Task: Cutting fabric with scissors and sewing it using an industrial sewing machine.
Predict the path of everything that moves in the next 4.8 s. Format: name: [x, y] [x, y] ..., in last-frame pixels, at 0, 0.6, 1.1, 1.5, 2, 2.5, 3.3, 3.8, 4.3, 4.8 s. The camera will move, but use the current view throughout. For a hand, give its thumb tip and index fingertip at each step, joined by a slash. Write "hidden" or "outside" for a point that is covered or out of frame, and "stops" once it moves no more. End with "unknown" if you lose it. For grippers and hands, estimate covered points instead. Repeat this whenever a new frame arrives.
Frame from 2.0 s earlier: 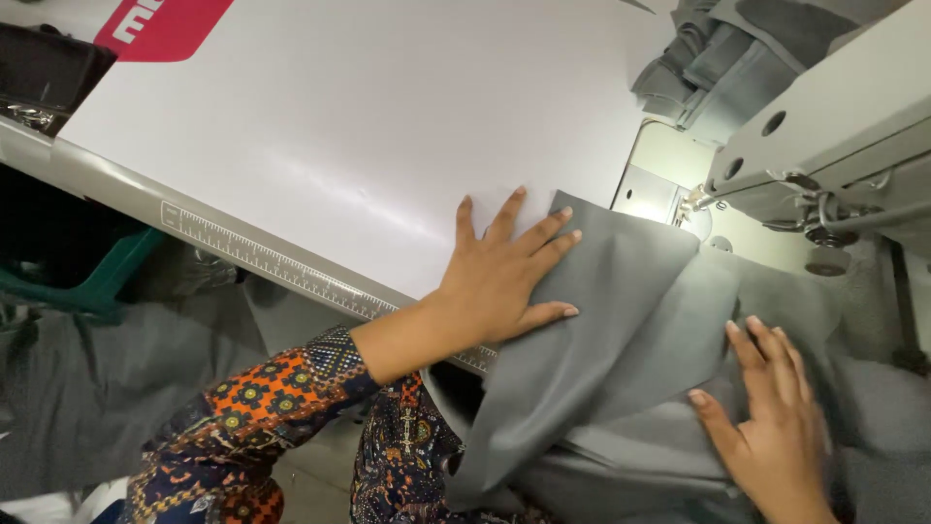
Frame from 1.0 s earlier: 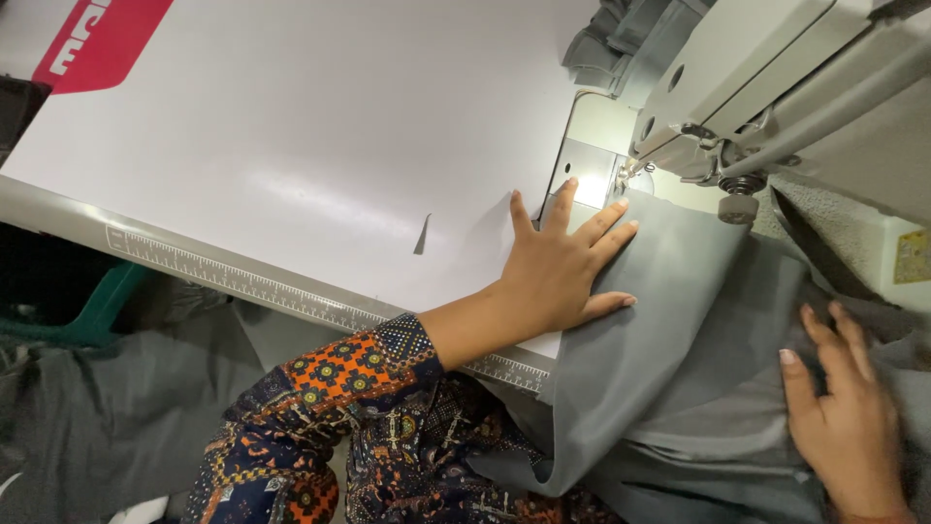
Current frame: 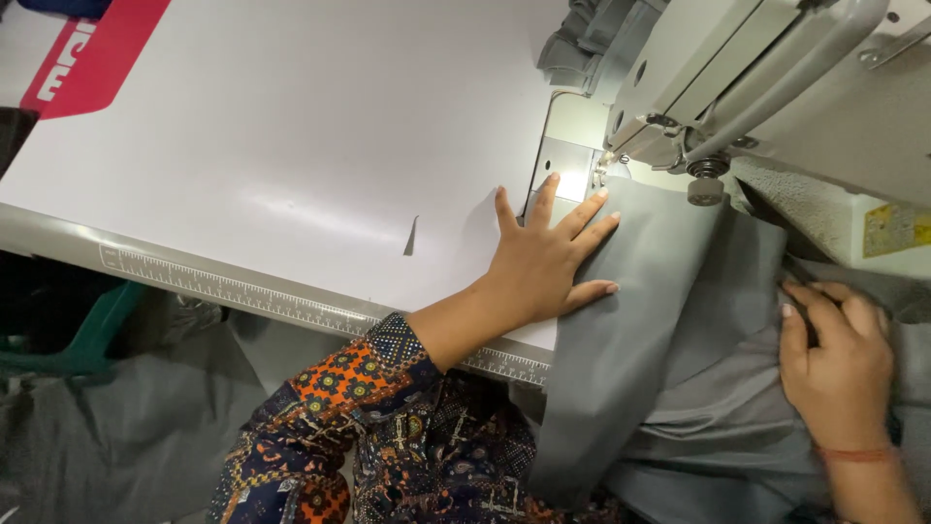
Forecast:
gray fabric garment: [691, 335] [694, 367] [670, 357] [665, 356] [674, 365] [666, 368] [662, 342] [664, 338] [665, 335] [644, 330]
left hand: [613, 289]/[612, 216] [519, 446]/[514, 424] [549, 502]/[548, 481] [527, 457]/[511, 442] [540, 440]/[565, 427] [546, 434]/[574, 421] [547, 444]/[589, 411] [555, 442]/[595, 408] [552, 444]/[585, 389] [573, 430]/[590, 375]
right hand: [792, 312]/[799, 297] [650, 476]/[661, 454] [735, 445]/[759, 409] [728, 476]/[727, 461] outside/[557, 515] [640, 505]/[599, 450] [623, 424]/[649, 398] [628, 425]/[658, 401] [623, 436]/[669, 410] [636, 435]/[673, 395]

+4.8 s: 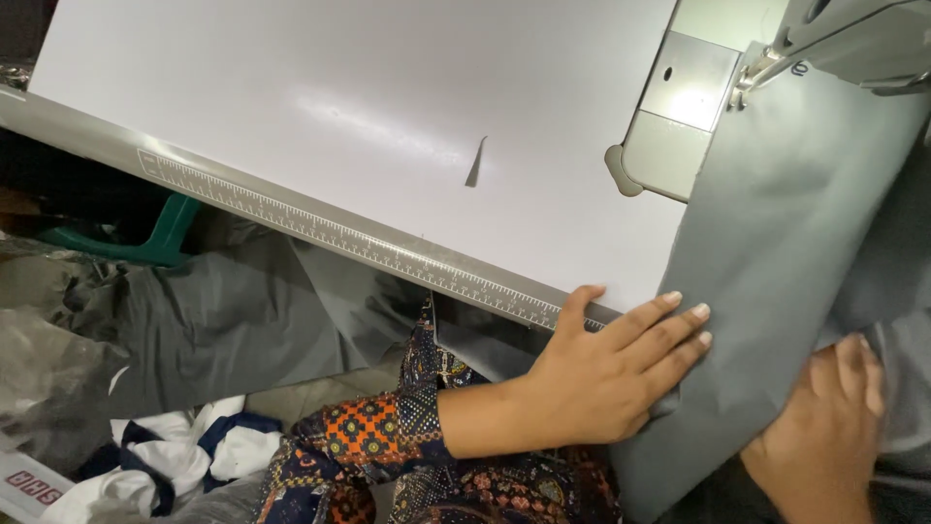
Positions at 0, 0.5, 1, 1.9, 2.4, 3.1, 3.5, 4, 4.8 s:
gray fabric garment: [793, 284] [770, 296] [796, 310] [816, 318] [819, 316] [826, 308] [828, 303] [814, 294] [790, 309]
left hand: [669, 397]/[702, 336] [695, 294]/[739, 240] [675, 308]/[736, 255] [643, 377]/[704, 350] [628, 392]/[695, 392] [627, 401]/[686, 386] [630, 405]/[686, 389] [634, 394]/[689, 364] [679, 260]/[751, 229]
right hand: [733, 392]/[796, 354] [762, 316]/[832, 294] [807, 258]/[899, 225] [880, 342]/[918, 342] [684, 420]/[722, 389] [711, 399]/[753, 361] [719, 404]/[757, 369] [756, 401]/[781, 355] [790, 272]/[818, 230]

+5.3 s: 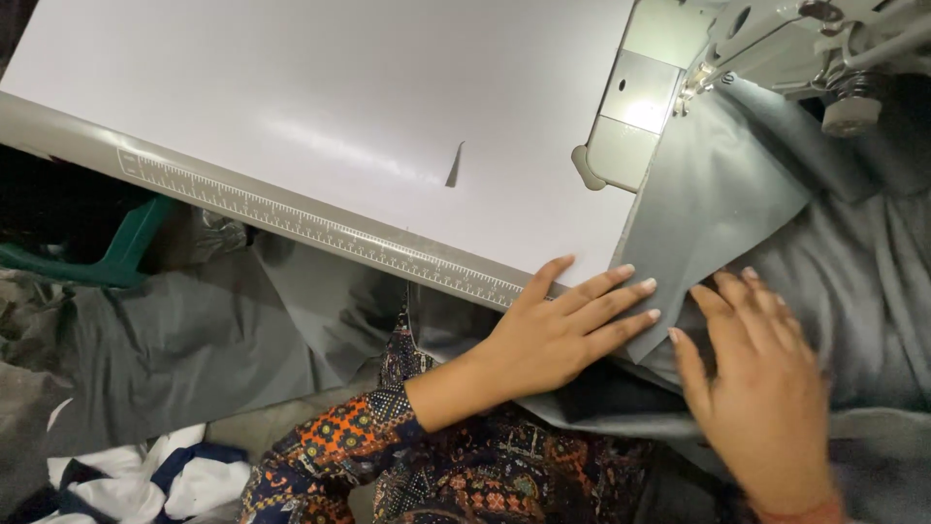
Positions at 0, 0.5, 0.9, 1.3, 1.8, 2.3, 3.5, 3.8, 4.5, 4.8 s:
gray fabric garment: [756, 255] [762, 254] [759, 246] [756, 237] [749, 240] [716, 284] [743, 286] [735, 287] [715, 307] [714, 301]
left hand: [609, 336]/[655, 306] [614, 332]/[639, 313] [617, 330]/[640, 314] [623, 332]/[644, 311] [656, 320]/[661, 271] [678, 231]/[685, 190] [665, 266]/[693, 196] stops
right hand: [677, 333]/[709, 298] [655, 332]/[689, 279] [655, 333]/[685, 273] [658, 320]/[694, 269] [674, 294]/[701, 224] [705, 214]/[721, 143] [711, 182]/[706, 131] [703, 183]/[702, 128] [702, 180]/[703, 124] [721, 160]/[718, 122]

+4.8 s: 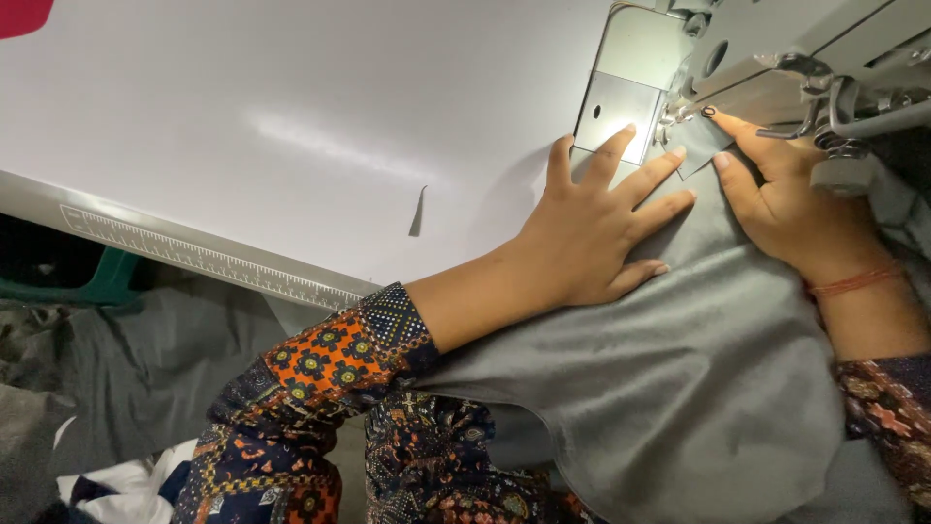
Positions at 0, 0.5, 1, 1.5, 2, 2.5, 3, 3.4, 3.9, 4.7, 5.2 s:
gray fabric garment: [713, 313] [715, 314] [710, 312] [720, 296] [722, 290] [721, 289] [717, 291] [712, 291] [713, 293] [713, 323] [769, 315]
left hand: [661, 270]/[686, 196] [659, 269]/[686, 196] [660, 267]/[689, 192] [656, 260]/[686, 205] [659, 257]/[686, 202] [658, 253]/[687, 199] [658, 241]/[684, 195] [667, 243]/[689, 184] [675, 225]/[694, 170] [672, 244]/[695, 169] [624, 411]/[701, 340]
right hand: [715, 161]/[710, 121] [747, 148]/[715, 115] [748, 145]/[752, 161] [737, 133]/[727, 127] [730, 154]/[714, 140] [734, 160]/[700, 140] [723, 150]/[701, 131] [720, 145]/[699, 123] [728, 130]/[702, 116] [749, 210]/[725, 166] [792, 428]/[833, 388]

